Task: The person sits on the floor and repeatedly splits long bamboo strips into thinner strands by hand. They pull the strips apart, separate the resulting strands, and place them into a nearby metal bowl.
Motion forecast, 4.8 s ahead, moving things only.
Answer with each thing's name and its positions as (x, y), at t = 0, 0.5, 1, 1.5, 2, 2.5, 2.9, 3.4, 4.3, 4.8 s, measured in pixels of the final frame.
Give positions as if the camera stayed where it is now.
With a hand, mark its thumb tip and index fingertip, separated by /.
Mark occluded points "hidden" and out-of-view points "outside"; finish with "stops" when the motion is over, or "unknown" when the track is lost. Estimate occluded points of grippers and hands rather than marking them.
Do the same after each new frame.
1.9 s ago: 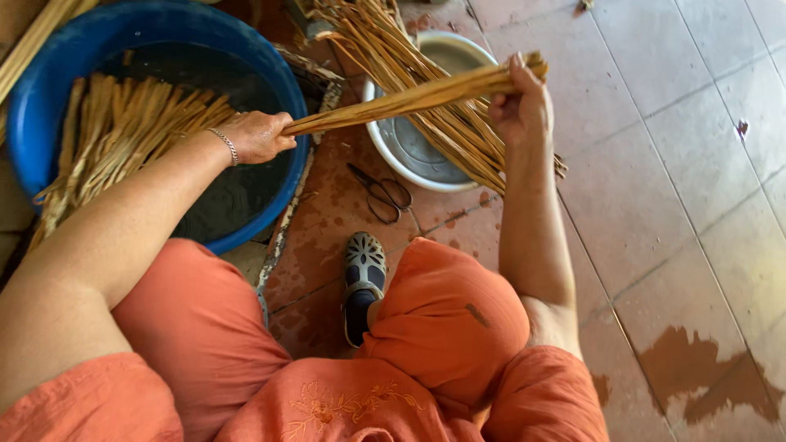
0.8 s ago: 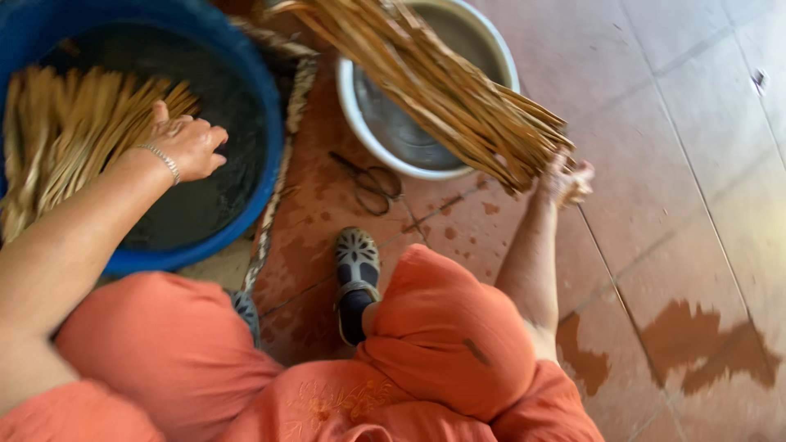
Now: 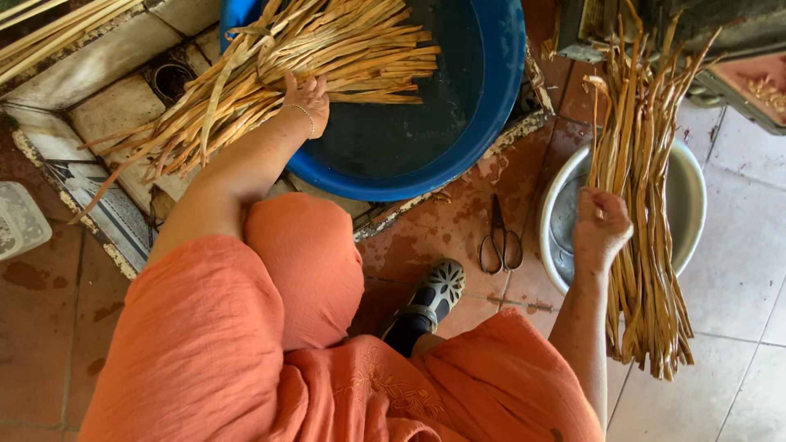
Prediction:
long tan strip: hidden (322, 110) (393, 158) (410, 175) (419, 151) (432, 154) (438, 150) (390, 145) (408, 167) (460, 141)
long tan strip: hidden hidden hidden hidden hidden hidden hidden hidden (388, 136) (412, 136)
left hand: (315, 117)/(325, 95) (331, 120)/(331, 106) (434, 147)/(433, 146) (490, 122)/(482, 137) (467, 133)/(455, 156) (423, 163)/(409, 180) (371, 155)/(359, 169) (292, 45)/(289, 31) (419, 134)/(433, 132) (376, 137)/(385, 139)
right hand: (585, 191)/(589, 191) (522, 169)/(523, 165) (531, 128)/(515, 118) (514, 115)/(489, 101) (572, 95)/(558, 87) (628, 134)/(624, 128) (658, 151)/(655, 141) (509, 114)/(499, 109) (499, 98)/(472, 91) (587, 100)/(583, 89)

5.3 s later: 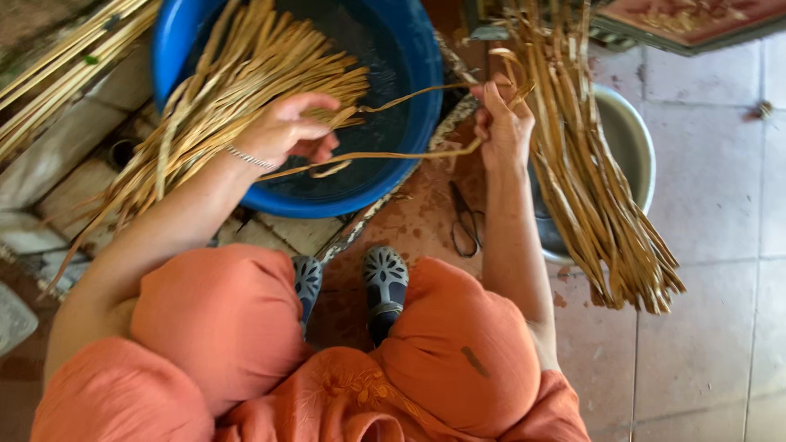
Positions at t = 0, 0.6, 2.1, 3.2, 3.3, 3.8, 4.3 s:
long tan strip: (368, 155) (348, 185) (391, 164) (458, 142) (447, 138) (375, 178) (380, 171)
long tan strip: (362, 109) (336, 91) (370, 146) (430, 142) (434, 135) (347, 153) (368, 167)
wide pale strip: hidden hidden hidden hidden hidden (230, 103) (334, 141)
left hand: (324, 130)/(334, 111) (335, 81)/(333, 69) (389, 143)/(382, 163) (313, 159)/(316, 153) (282, 134)/(284, 119) (250, 100)/(246, 88) (347, 142)/(349, 135)
right hand: (490, 86)/(490, 83) (401, 129)/(405, 117) (478, 83)/(457, 92) (610, 117)/(589, 111) (580, 102)/(560, 98) (433, 121)/(426, 118) (452, 106)/(435, 104)

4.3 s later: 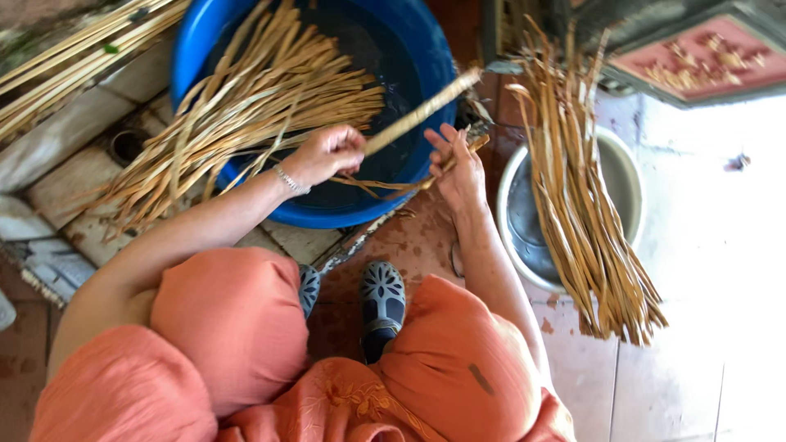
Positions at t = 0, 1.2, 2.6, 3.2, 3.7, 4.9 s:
long tan strip: (387, 189) hidden (447, 169) (481, 182) (464, 170) hidden
long tan strip: (375, 184) hidden (447, 165) (480, 176) (463, 166) hidden
wide pale strip: (344, 157) (368, 199) (409, 203) (440, 216) (457, 181) (398, 183)
left hand: (357, 159)/(359, 152) (421, 149)/(419, 172) (388, 209)/(382, 227) (349, 224)/(338, 241) (310, 197)/(300, 204) (342, 169)/(359, 158)
right hand: (462, 132)/(445, 129) (444, 130)/(425, 135) (579, 165)/(575, 161) (630, 208)/(625, 203) (636, 166)/(626, 161) (479, 131)/(474, 116)

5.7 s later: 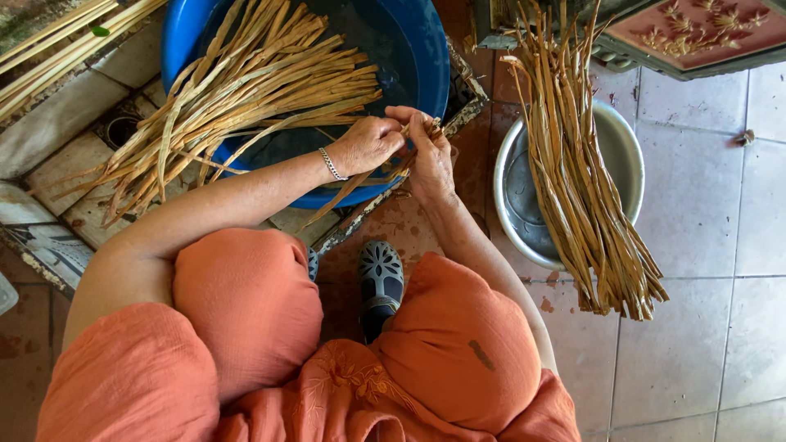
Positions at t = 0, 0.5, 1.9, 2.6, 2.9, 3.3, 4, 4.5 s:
long tan strip: (350, 187) (386, 164) (460, 149) (360, 181) (347, 189) (359, 179) hidden hidden
long tan strip: hidden hidden hidden (266, 131) (302, 130) (336, 156) (338, 177) (354, 174)
left hand: (402, 135)/(397, 152) (399, 155)/(393, 175) (322, 186)/(320, 174) (305, 136)/(303, 128) (322, 121)/(326, 113) (335, 157)/(341, 147) (399, 134)/(399, 133) (394, 136)/(391, 158)
right hand: (420, 115)/(401, 112) (486, 102)/(468, 105) (611, 116)/(592, 112) (438, 126)/(423, 136) (421, 124)/(410, 129) (443, 114)/(430, 111) (409, 116)/(395, 108) (418, 112)/(403, 119)

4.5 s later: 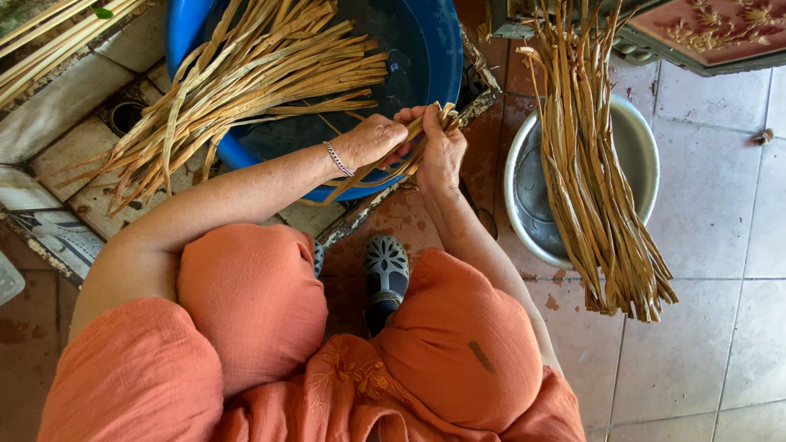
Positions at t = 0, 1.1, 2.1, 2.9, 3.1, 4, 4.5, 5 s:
long tan strip: (362, 169) (407, 168) (464, 139) (409, 136) (391, 134) hidden hidden hidden
long tan strip: hidden hidden hidden (273, 143) (275, 117) (355, 130) (379, 131) (397, 135)
left hand: (404, 130)/(400, 154) (378, 170)/(365, 191) (316, 166)/(312, 168) (306, 144)/(296, 138) (313, 124)/(309, 129) (406, 114)/(416, 113) (400, 121)/(389, 145) (391, 132)/(381, 153)
right hand: (431, 107)/(415, 114) (591, 134)/(584, 133) (651, 128)/(626, 120) (514, 90)/(504, 101) (488, 96)/(491, 100) (418, 104)/(412, 108) (497, 81)/(477, 88) (542, 86)/(527, 88)

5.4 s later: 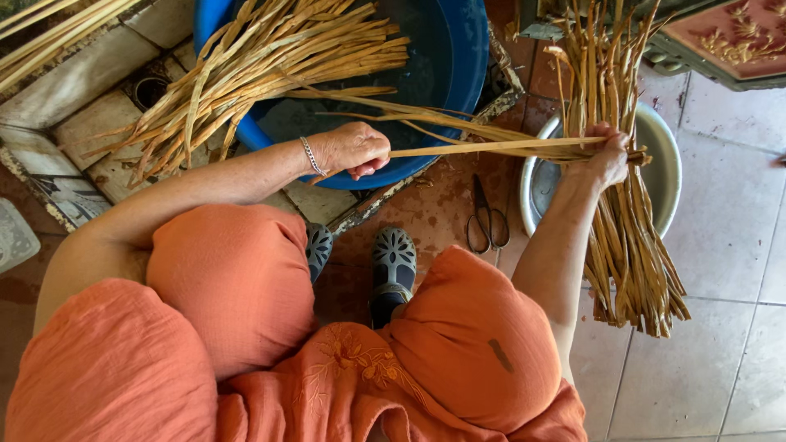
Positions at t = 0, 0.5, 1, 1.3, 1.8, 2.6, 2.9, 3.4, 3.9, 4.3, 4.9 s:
long tan strip: (454, 149) (453, 118) (374, 153) (371, 163) (378, 156) hidden hidden hidden hidden hidden hidden
long tan strip: hidden hidden (322, 97) (318, 114) (355, 97) (378, 72) (389, 84) (409, 74) (423, 82) (432, 121) (448, 150)
left hand: (385, 153)/(372, 168) (310, 139)/(316, 136) (348, 108)/(350, 100) (351, 110)/(350, 109) (388, 102)/(388, 97) (462, 65)/(465, 76) (460, 71)/(447, 97) (440, 68)/(426, 99) (411, 89)/(403, 116) (397, 134)/(388, 156) (365, 162)/(355, 182)
right hand: (631, 138)/(621, 136) (591, 103)/(571, 101) (446, 131)/(436, 131) (465, 124)/(456, 131) (471, 107)/(462, 101) (479, 63)/(463, 43) (474, 61)/(453, 55) (547, 25)/(526, 26) (610, 7)/(586, 4) (625, 74)/(607, 66) (627, 131)/(621, 126)

